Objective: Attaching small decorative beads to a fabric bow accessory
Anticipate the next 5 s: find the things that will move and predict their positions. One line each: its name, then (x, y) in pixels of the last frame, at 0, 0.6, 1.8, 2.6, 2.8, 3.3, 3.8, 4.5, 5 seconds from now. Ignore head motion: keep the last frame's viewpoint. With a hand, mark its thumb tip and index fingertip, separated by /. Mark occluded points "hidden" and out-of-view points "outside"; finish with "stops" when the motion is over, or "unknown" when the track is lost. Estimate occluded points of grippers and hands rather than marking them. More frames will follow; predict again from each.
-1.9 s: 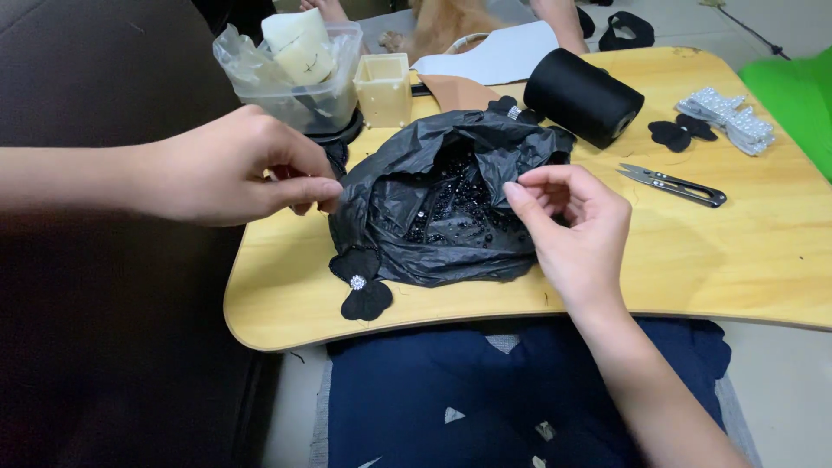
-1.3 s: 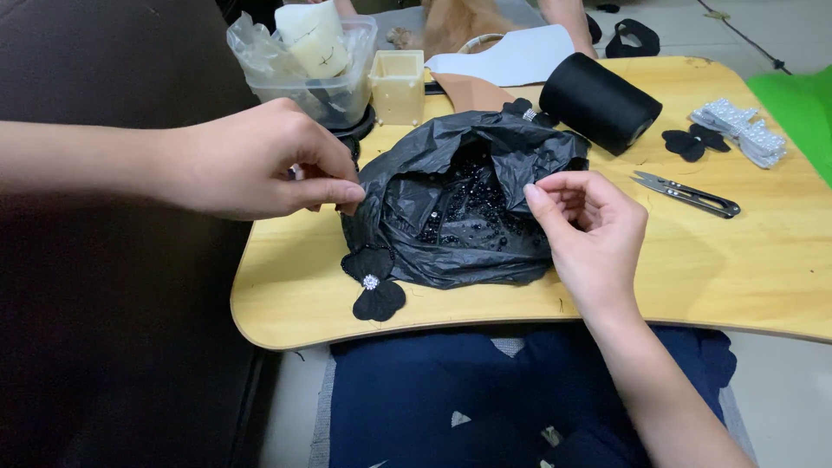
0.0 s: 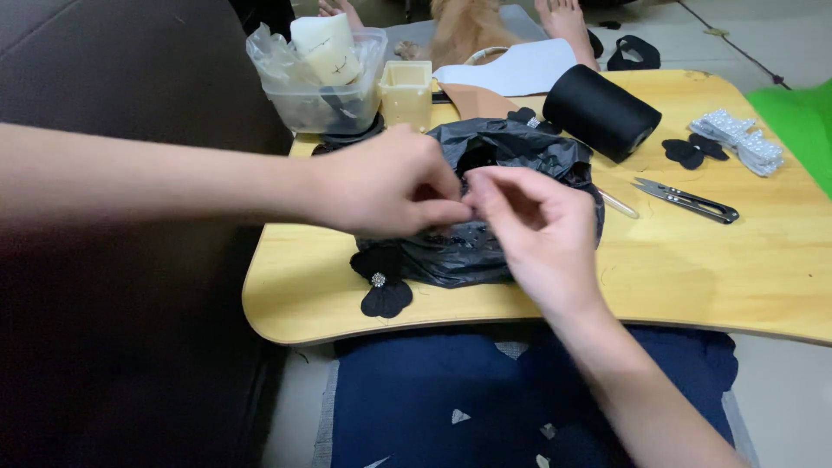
black fabric bow with rhinestone center: (380, 279) (380, 279) (377, 278) (369, 272) (332, 217) (333, 211) (396, 220) (454, 236) (453, 246)
threaded sewing needle: hidden (498, 195) (603, 190) hidden hidden hidden hidden hidden hidden
left hand: (456, 217)/(438, 235) (348, 198)/(344, 212) (375, 216)/(367, 216) (371, 202)/(354, 218) (351, 192)/(335, 192) (354, 192)/(338, 191) (361, 201)/(354, 198) (500, 203)/(486, 229) (474, 223)/(483, 238)
right hand: (472, 179)/(467, 182) (525, 166)/(508, 192) (627, 155)/(612, 173) (440, 210)/(448, 238) (458, 204)/(465, 233) (468, 199)/(475, 231) (513, 193)/(520, 222) (595, 169)/(596, 154) (491, 201)/(488, 223)

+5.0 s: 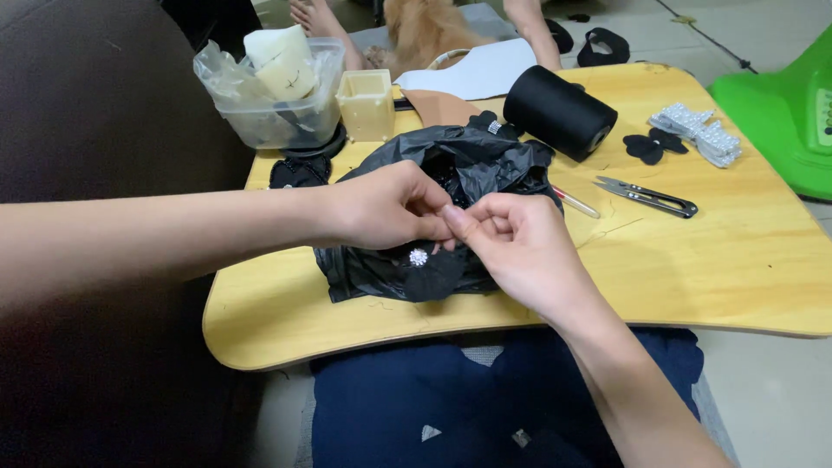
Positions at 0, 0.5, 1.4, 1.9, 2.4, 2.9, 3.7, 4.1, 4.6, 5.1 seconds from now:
black fabric bow with rhinestone center: (421, 259) (422, 262) (475, 251) (475, 242) (508, 237) (488, 252) (487, 251) stops
left hand: (441, 235)/(450, 249) (430, 246)/(436, 237) (460, 226)/(472, 229) (460, 217)/(469, 219) (490, 213)/(495, 215) (462, 239)/(471, 229) (467, 238)/(471, 228) (468, 242)/(473, 232) stops
right hand: (453, 212)/(453, 235) (454, 241)/(455, 240) (471, 219)/(475, 213) (493, 217)/(487, 211) (530, 221)/(528, 210) (491, 227)/(503, 216) (500, 233)/(508, 239) (504, 230)/(538, 210) (502, 235)/(520, 220) (501, 236)/(531, 210)

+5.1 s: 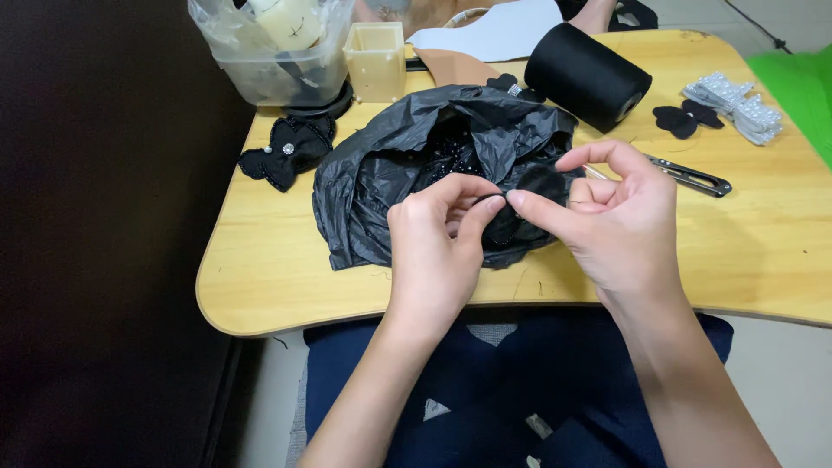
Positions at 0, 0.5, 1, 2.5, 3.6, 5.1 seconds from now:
black fabric bow with rhinestone center: (517, 211) (515, 211) (516, 210) (454, 195) (315, 187) (465, 183)
left hand: (494, 205)/(497, 200) (491, 209)/(494, 206) (497, 206)/(499, 202) (425, 196)/(432, 193) (288, 192)/(288, 190) (444, 198)/(443, 186)
right hand: (528, 200)/(563, 172) (525, 200)/(561, 163) (528, 199)/(563, 163) (546, 165)/(547, 169) (593, 142)/(596, 165) (468, 206)/(460, 211)

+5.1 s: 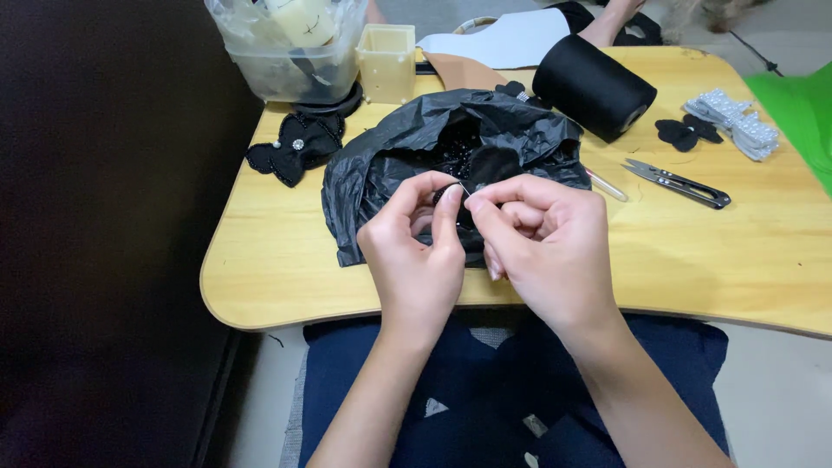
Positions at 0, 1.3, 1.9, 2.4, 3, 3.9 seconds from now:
black fabric bow with rhinestone center: (476, 185) (478, 192) (478, 193) (479, 203) (480, 173) (478, 173)
threaded sewing needle: (465, 191) (473, 193) (472, 194) hidden hidden (437, 167)
left hand: (454, 198)/(454, 187) (457, 203)/(457, 187) (455, 204)/(459, 187) (454, 205)/(461, 190) (449, 183)/(453, 175) (457, 182)/(462, 170)
right hand: (478, 207)/(470, 212) (481, 200)/(474, 211) (481, 200)/(471, 210) (492, 189)/(472, 206) (527, 177)/(505, 174) (524, 170)/(510, 175)

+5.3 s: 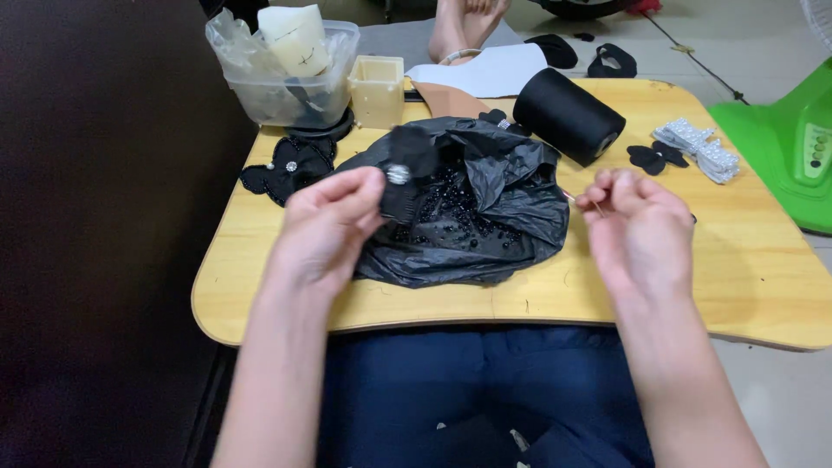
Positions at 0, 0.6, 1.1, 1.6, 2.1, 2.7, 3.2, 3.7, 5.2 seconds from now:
black fabric bow with rhinestone center: (402, 174) (358, 193) (340, 207) (358, 213) (405, 214) (442, 228) (457, 242) (464, 243) (466, 243)
threaded sewing needle: (598, 208) hidden hidden hidden hidden hidden hidden (496, 214) (493, 213)
left hand: (378, 184)/(381, 174) (332, 185)/(348, 183) (322, 182)/(333, 188) (351, 184)/(360, 180) (392, 181)/(407, 176) (440, 190)/(452, 180) (460, 208)/(470, 196) stops
right hand: (619, 176)/(620, 185) (661, 142)/(672, 151) (576, 169)/(563, 167) (619, 144)/(597, 147) (570, 175)/(555, 177) (572, 187)/(555, 190) (525, 196)/(515, 192) (504, 204)/(501, 219) (506, 207)/(501, 222)

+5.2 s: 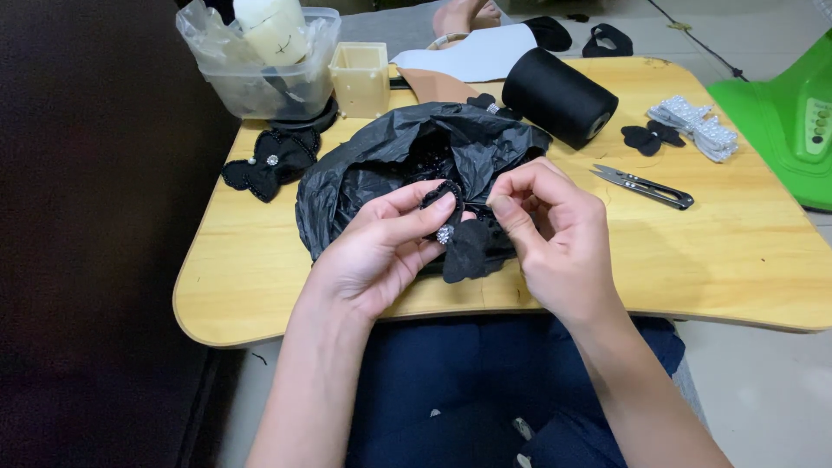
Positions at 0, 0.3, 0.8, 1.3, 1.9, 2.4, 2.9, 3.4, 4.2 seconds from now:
black fabric bow with rhinestone center: (452, 234) (454, 234) (455, 234) (458, 235) (459, 236) (462, 238) (466, 237) (456, 232) (418, 241)
threaded sewing needle: (478, 202) (479, 201) (477, 201) (478, 201) (477, 203) (476, 202) (474, 202) (504, 184) (558, 150)
left hand: (451, 198)/(460, 183) (450, 199)/(462, 185) (453, 199)/(463, 184) (454, 201)/(463, 185) (459, 200)/(472, 184) (459, 203)/(474, 185) (463, 204)/(471, 188) (449, 203)/(452, 188) (421, 222)/(416, 207)
right hand: (491, 195)/(487, 210) (491, 196)/(488, 213) (487, 195)/(485, 214) (485, 195)/(485, 213) (481, 194)/(480, 211) (478, 196)/(479, 212) (476, 193)/(474, 209) (456, 196)/(461, 184) (533, 167)/(538, 166)

